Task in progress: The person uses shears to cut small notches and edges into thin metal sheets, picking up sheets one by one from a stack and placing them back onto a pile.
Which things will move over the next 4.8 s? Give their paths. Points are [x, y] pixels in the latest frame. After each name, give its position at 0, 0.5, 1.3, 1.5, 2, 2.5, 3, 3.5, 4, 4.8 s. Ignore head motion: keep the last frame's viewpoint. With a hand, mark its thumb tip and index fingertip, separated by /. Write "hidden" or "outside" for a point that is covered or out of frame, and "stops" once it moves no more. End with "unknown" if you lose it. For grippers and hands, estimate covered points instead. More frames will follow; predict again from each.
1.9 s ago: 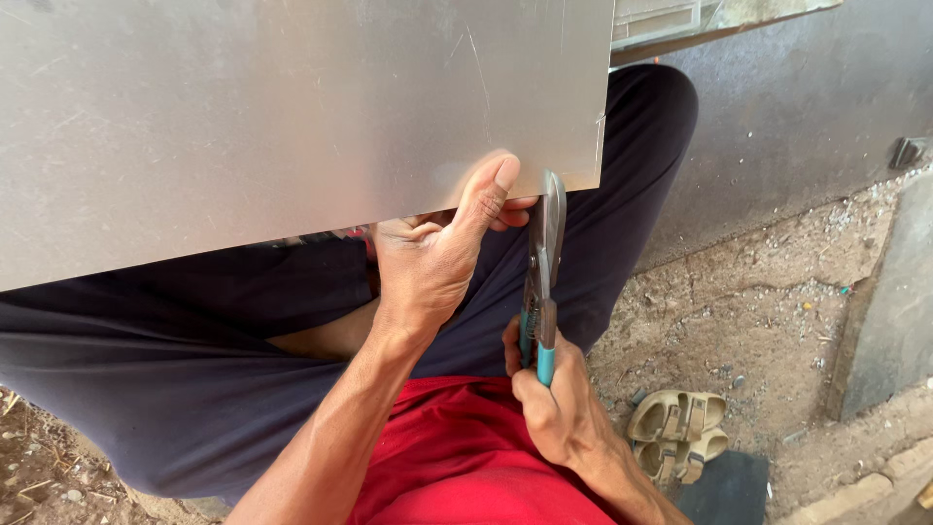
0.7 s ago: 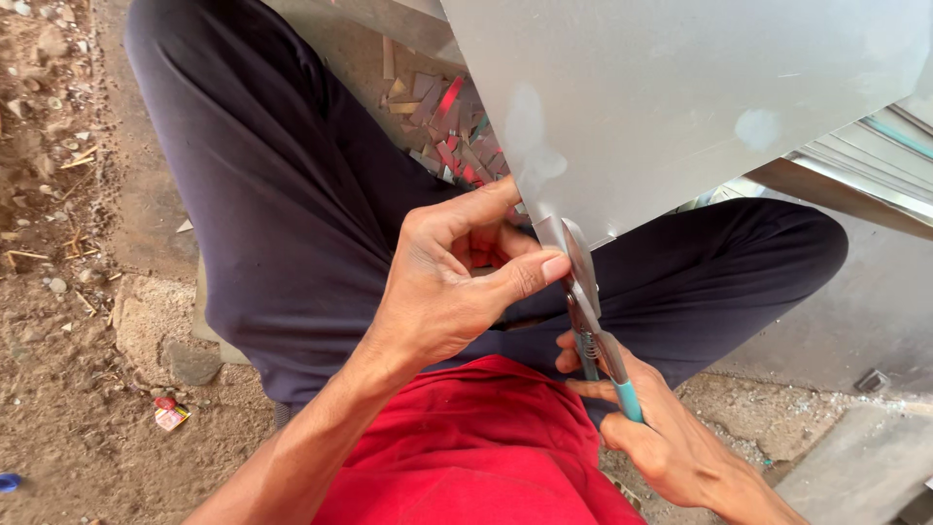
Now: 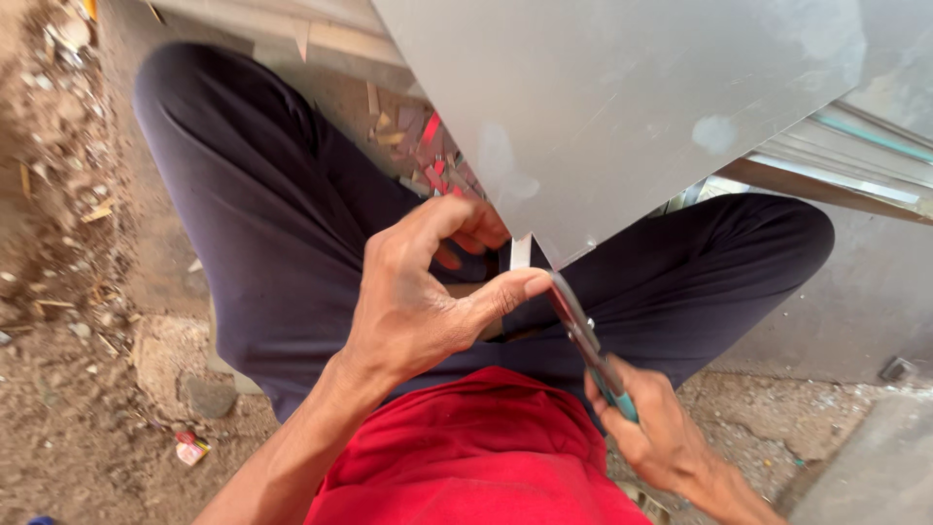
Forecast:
metal shears with teal handles: [586, 343] [640, 364] [653, 355] [659, 353] [665, 363] [670, 369] [673, 361] [656, 364] [638, 365] [656, 371]
metal sheet printed AM/NS INDIA: [605, 95] [618, 64] [605, 90] [610, 88] [593, 36] outside outside stops
left hand: [532, 276]/[498, 235] [575, 229]/[568, 229] [745, 292]/[732, 277] [753, 292]/[742, 277] [750, 291]/[719, 263] [727, 252]/[701, 263] unknown
right hand: [608, 406]/[598, 393] [620, 432]/[608, 422] [611, 431]/[604, 361] [621, 428]/[609, 382] [682, 422]/[676, 408] [651, 431]/[636, 425] [653, 424]/[645, 423] [636, 424]/[630, 421] [622, 428]/[620, 423] [640, 432]/[633, 431]

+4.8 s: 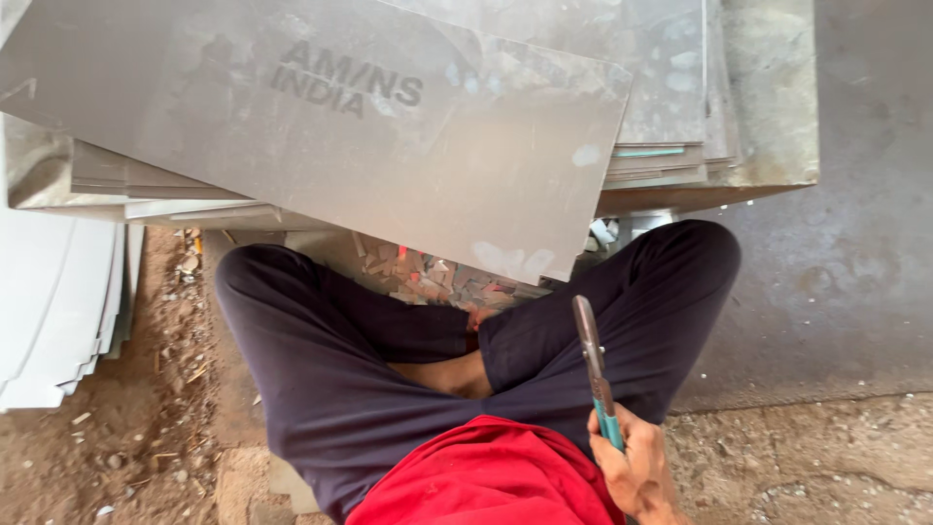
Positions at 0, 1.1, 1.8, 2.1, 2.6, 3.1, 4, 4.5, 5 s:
metal shears with teal handles: [596, 373] [594, 360] [462, 333] [470, 343] [525, 342] [540, 354] [542, 326] [573, 330] [496, 291]
metal sheet printed AM/NS INDIA: [321, 114] [447, 120] [373, 172] [379, 181] [348, 217] [377, 228] [356, 222] [345, 216] [332, 200]
left hand: [486, 253]/[462, 260] [187, 212]/[213, 224] [370, 265]/[380, 260] [344, 237]/[343, 269] [437, 267]/[459, 272] [483, 287]/[489, 277] [479, 293]/[483, 289] [410, 269]/[417, 263] [367, 282]/[359, 252]
right hand: [595, 433]/[593, 436] [591, 425]/[577, 420] [461, 402]/[454, 379] [479, 403]/[472, 396] [511, 422]/[497, 381] [520, 431]/[507, 378] [508, 390]/[512, 391] [578, 391]/[571, 395] [534, 333]/[503, 312]

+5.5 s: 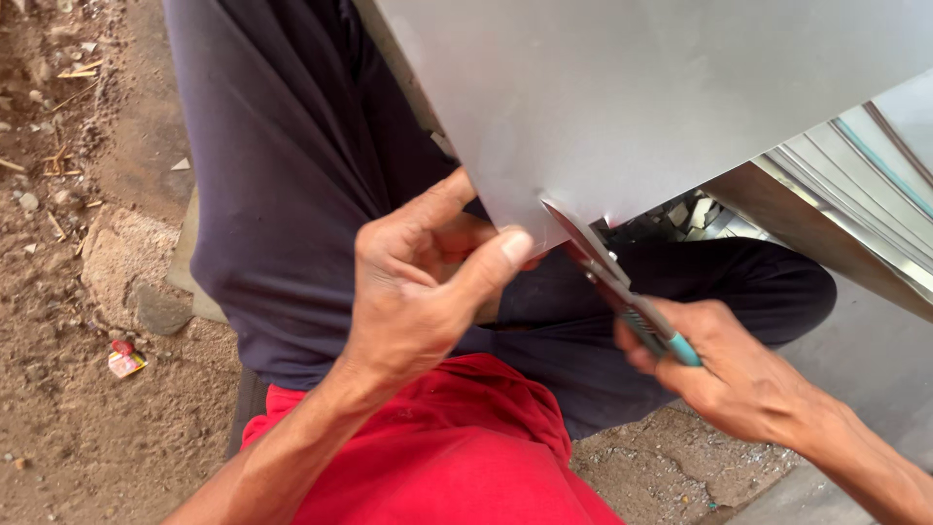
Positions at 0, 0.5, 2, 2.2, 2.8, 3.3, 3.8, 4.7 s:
metal shears with teal handles: [615, 284] [570, 313] [662, 395] [649, 379] [627, 365] [632, 372] [601, 396] [562, 359]
metal sheet printed AM/NS INDIA: [612, 90] [597, 107] [510, 27] [542, 82] [536, 108] [546, 121] [610, 152] [703, 42]
left hand: [521, 239]/[515, 157] [547, 240]/[538, 171] [590, 241]/[551, 256] [656, 299]/[642, 287] [707, 318]/[691, 292] [700, 308]/[693, 293] [549, 237]/[542, 207] [586, 182]/[561, 217]
right hand: [661, 371]/[637, 347] [559, 411]/[538, 353] [611, 453]/[597, 432] [599, 464]/[586, 402] [583, 422]/[565, 415] [596, 446]/[583, 405] [578, 480]/[566, 426] [550, 449]/[538, 437]

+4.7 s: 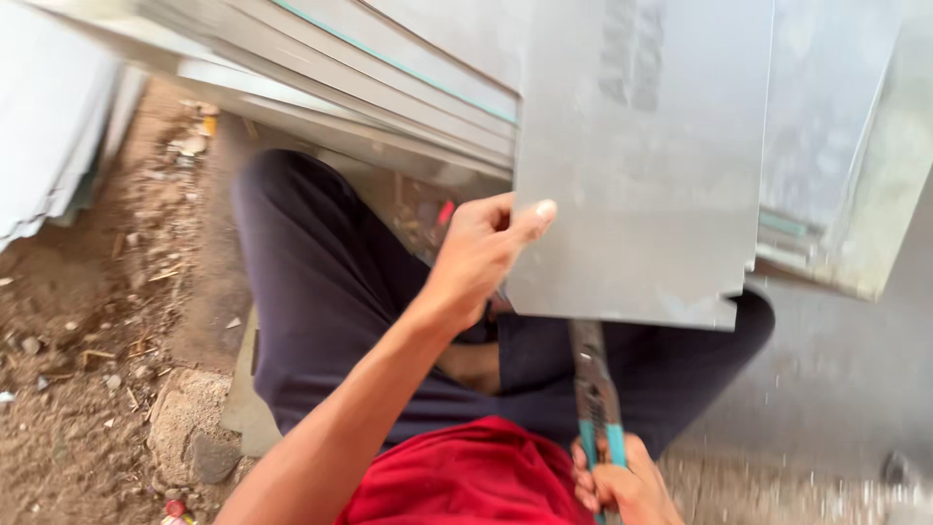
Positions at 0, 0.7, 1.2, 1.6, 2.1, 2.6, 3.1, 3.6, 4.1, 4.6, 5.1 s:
metal shears with teal handles: [595, 391] [355, 306] [509, 310] [579, 342] [509, 314] [516, 306] [532, 340] [604, 377] [607, 357] [594, 333] [618, 342]
metal sheet printed AM/NS INDIA: [641, 139] [48, 78] [179, 119] stops
metal sheet with a teal edge: [816, 102] [816, 102] [665, 49] [660, 54] [607, 125] [589, 152] [497, 159] [473, 210] [464, 223] [445, 198] [523, 152]
left hand: [549, 206]/[544, 235] outside [491, 7]/outside [401, 123]/[397, 136] [445, 211]/[456, 195] [451, 209]/[462, 195] [423, 188]/[414, 247] [598, 293]/[608, 285] [584, 296]/[590, 286] [555, 278]/[558, 278] [514, 232]/[500, 216]
right hand: [597, 478]/[585, 469] [410, 416]/[401, 415] [510, 397]/[499, 391] [556, 411]/[541, 396] [502, 395]/[485, 367] [513, 380]/[499, 360] [541, 411]/[534, 400] [577, 448]/[562, 385] [569, 413]/[558, 401] [568, 382]/[552, 377] [612, 403]/[596, 384]

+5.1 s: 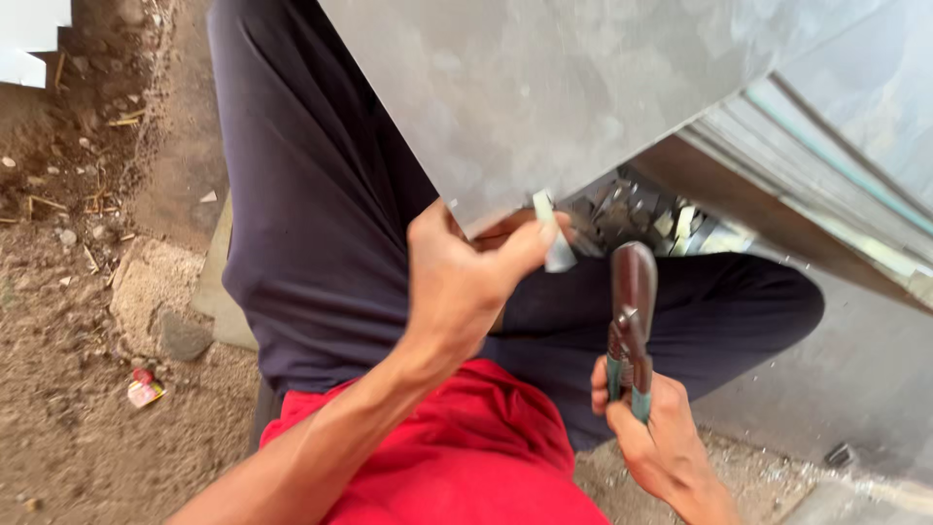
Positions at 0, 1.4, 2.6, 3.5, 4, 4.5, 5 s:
metal shears with teal handles: [630, 335] [589, 266] [582, 348] [643, 407] [645, 381] [636, 385] [630, 382]
metal sheet with a teal edge: [554, 88] [567, 73] [588, 105] [588, 72] [662, 177] [656, 189] [637, 197]
left hand: [558, 223]/[533, 191] [480, 213]/[439, 126] [548, 230]/[547, 182] [539, 266]/[554, 220] [705, 311]/[702, 307] [702, 315]/[694, 298] [697, 315]/[693, 298]
right hand: [616, 404]/[597, 378] [622, 333]/[616, 329] [567, 440]/[545, 416] [596, 448]/[587, 426] [606, 462]/[590, 403] [599, 450]/[584, 427] [595, 445]/[586, 425]

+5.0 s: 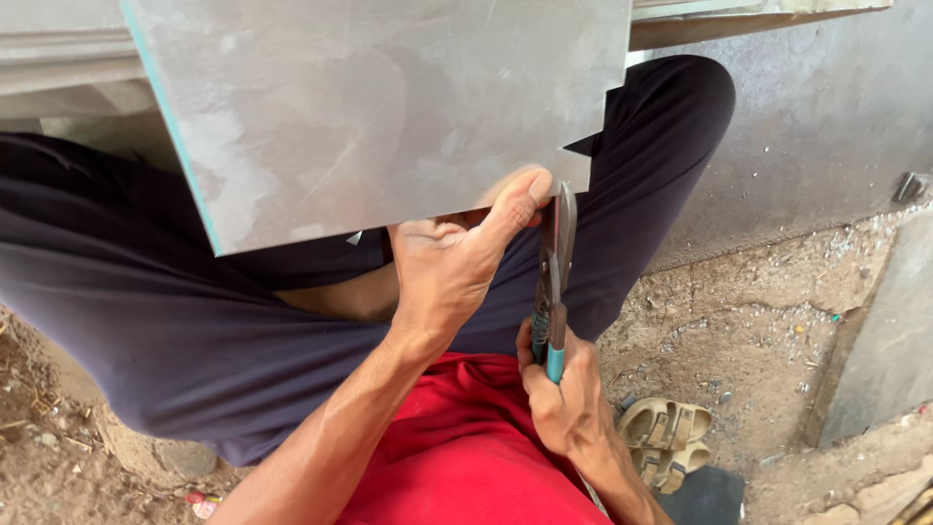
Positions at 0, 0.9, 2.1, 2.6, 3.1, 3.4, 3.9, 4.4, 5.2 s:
metal shears with teal handles: [554, 284] [420, 302] [465, 311] [391, 263] [479, 275] [557, 308] [485, 277] [497, 261] [554, 271]
metal sheet with a teal edge: [379, 109] [431, 61] outside [238, 9] [285, 0] [418, 39] [431, 71] [445, 79] [352, 109]
left hand: [531, 195]/[529, 175] [285, 248]/[235, 232] [80, 235]/[96, 213] [173, 284]/[140, 254] [97, 41]/[142, 160] [426, 174]/[451, 232] [307, 222]/[325, 198] [274, 80]/[285, 146] [535, 173]/[529, 156]
right hand: [538, 370]/[529, 351] [453, 395]/[437, 366] [508, 381]/[488, 366] [467, 334]/[428, 305] [543, 324]/[537, 322] [570, 380]/[564, 385] [518, 364]/[492, 329] [542, 326]/[535, 324] [541, 363]/[523, 334]

